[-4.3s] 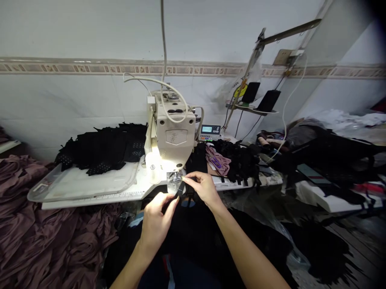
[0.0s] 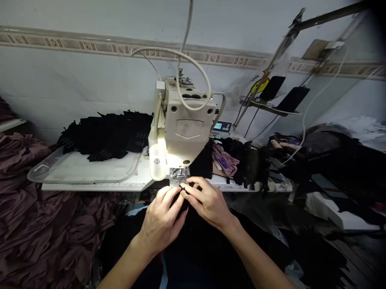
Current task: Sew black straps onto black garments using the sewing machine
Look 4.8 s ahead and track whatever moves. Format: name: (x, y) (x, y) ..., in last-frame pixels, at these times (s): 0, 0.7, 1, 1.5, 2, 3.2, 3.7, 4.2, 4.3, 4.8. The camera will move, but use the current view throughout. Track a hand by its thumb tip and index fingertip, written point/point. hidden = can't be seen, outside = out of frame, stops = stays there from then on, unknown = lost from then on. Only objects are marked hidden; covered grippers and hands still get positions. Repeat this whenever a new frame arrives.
black garment: (184, 233) (184, 221) (184, 220) (176, 221) (195, 234) (214, 252) (181, 246) (193, 235) (193, 230) (182, 219)
left hand: (182, 206)/(186, 195) (189, 205)/(191, 187) (189, 201)/(190, 181) (157, 208)/(162, 199) (180, 243)/(184, 238) (234, 260)/(225, 235) (185, 260)/(188, 245) (186, 232)/(185, 230) (183, 226)/(183, 227) (166, 202)/(177, 189)
right hand: (186, 193)/(179, 184) (192, 198)/(183, 192) (189, 193)/(181, 191) (173, 244)/(169, 224) (219, 225)/(221, 230) (219, 217)/(215, 229) (189, 238)/(209, 245) (188, 212)/(192, 221) (187, 203)/(191, 214) (178, 178)/(180, 180)

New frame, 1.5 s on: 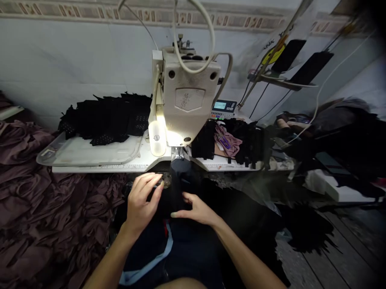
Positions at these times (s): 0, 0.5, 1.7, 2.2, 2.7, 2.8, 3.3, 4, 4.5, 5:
black garment: (178, 197) (195, 207) (212, 220) (183, 216) (193, 207) (193, 203) (183, 193) (190, 197) (192, 192) (177, 187)
left hand: (159, 185)/(163, 177) (182, 215)/(186, 211) (231, 226)/(223, 207) (186, 227)/(189, 216) (187, 205)/(186, 204) (184, 200)/(184, 201) (168, 180)/(177, 167) (187, 181)/(194, 168) (190, 176)/(190, 162) (173, 171)/(167, 162)
right hand: (175, 215)/(172, 200) (218, 198)/(219, 203) (218, 192)/(214, 202) (190, 210)/(208, 215) (188, 188)/(192, 196) (187, 180)/(191, 190) (178, 157)/(181, 160) (196, 166)/(187, 160) (196, 166)/(196, 177) (196, 190)/(200, 196)

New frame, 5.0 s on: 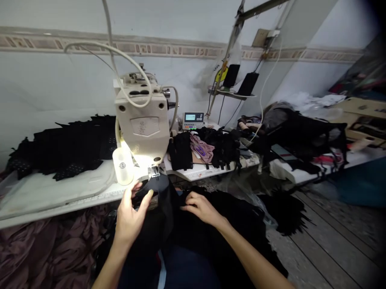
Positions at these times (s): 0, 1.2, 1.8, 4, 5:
black garment: (160, 209) (188, 240) (177, 225) (183, 210) (174, 224)
black strap: hidden hidden hidden (222, 171) (171, 217)
left hand: (151, 194)/(146, 184) (184, 226)/(186, 228) (165, 203)/(168, 186) (199, 232)/(196, 207) (166, 198)/(165, 185)
right hand: (181, 207)/(186, 212) (183, 216)/(185, 214) (162, 177)/(167, 177) (220, 173)/(223, 173) (177, 245)/(181, 240)

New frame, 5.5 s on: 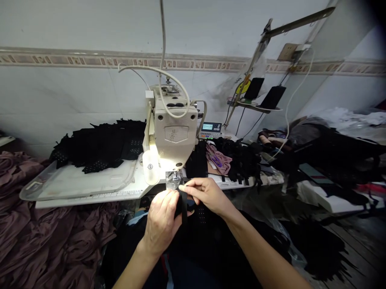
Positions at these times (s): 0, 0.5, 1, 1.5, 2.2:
black strap: (184, 207) (184, 200) (185, 205) (185, 203) (184, 197)
left hand: (183, 206)/(182, 191) (176, 205)/(187, 191) (177, 206)/(184, 187) (180, 202)/(183, 185) (172, 205)/(184, 192)
right hand: (180, 189)/(181, 194) (184, 194)/(183, 203) (188, 197)/(184, 205) (187, 193)/(183, 200) (188, 200)/(185, 189)

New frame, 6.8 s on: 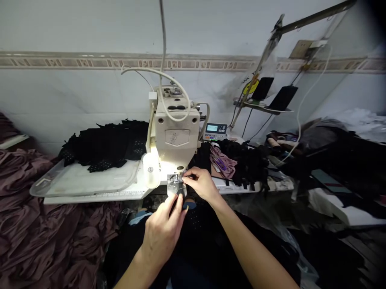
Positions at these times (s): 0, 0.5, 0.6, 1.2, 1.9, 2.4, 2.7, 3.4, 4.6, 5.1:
black garment: (193, 233) (193, 238) (195, 243) (188, 233) (192, 224) (173, 230) (178, 228) (173, 255) (186, 226) (184, 228)
black strap: (183, 189) (184, 212) (186, 219) (179, 196) (183, 181) (190, 193) (199, 195) hidden hidden hidden
left hand: (183, 210)/(184, 196) (184, 221)/(181, 207) (189, 231)/(187, 217) (176, 205)/(179, 205) (185, 203)/(183, 187) (156, 226)/(159, 224) (151, 245)/(150, 239) (171, 236)/(168, 248) (166, 228)/(174, 214) unknown
right hand: (182, 178)/(181, 178) (186, 200)/(189, 202) (187, 208)/(190, 209) (183, 183)/(185, 186) (180, 172)/(178, 171) (187, 206)/(188, 210) (195, 209)/(205, 214) (176, 242)/(176, 226) (196, 174)/(194, 174) (188, 148)/(190, 147)

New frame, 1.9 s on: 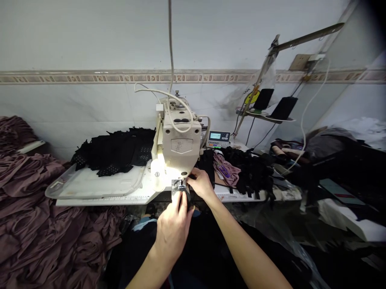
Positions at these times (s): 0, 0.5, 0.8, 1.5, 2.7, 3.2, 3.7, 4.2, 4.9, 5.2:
black garment: (196, 229) (178, 234) (182, 232) (178, 258) (190, 230) (188, 232) (186, 234) (184, 236) (192, 247) (197, 244)
black strap: (187, 186) (194, 198) (202, 200) hidden hidden hidden hidden hidden hidden hidden
black strap: hidden hidden hidden hidden hidden (199, 159) (230, 198) (207, 246) (189, 222) (189, 216)
left hand: (190, 207)/(188, 192) (161, 229)/(164, 228) (156, 248)/(155, 243) (175, 240)/(172, 252) (171, 231)/(179, 217) unknown
right hand: (184, 177)/(183, 176) (191, 211)/(192, 215) (199, 214)/(209, 220) (180, 245)/(180, 230) (200, 180)/(198, 180) (192, 155)/(194, 153) (209, 177)/(209, 173) (206, 229)/(208, 233) (188, 244)/(193, 249) (185, 197)/(186, 201)

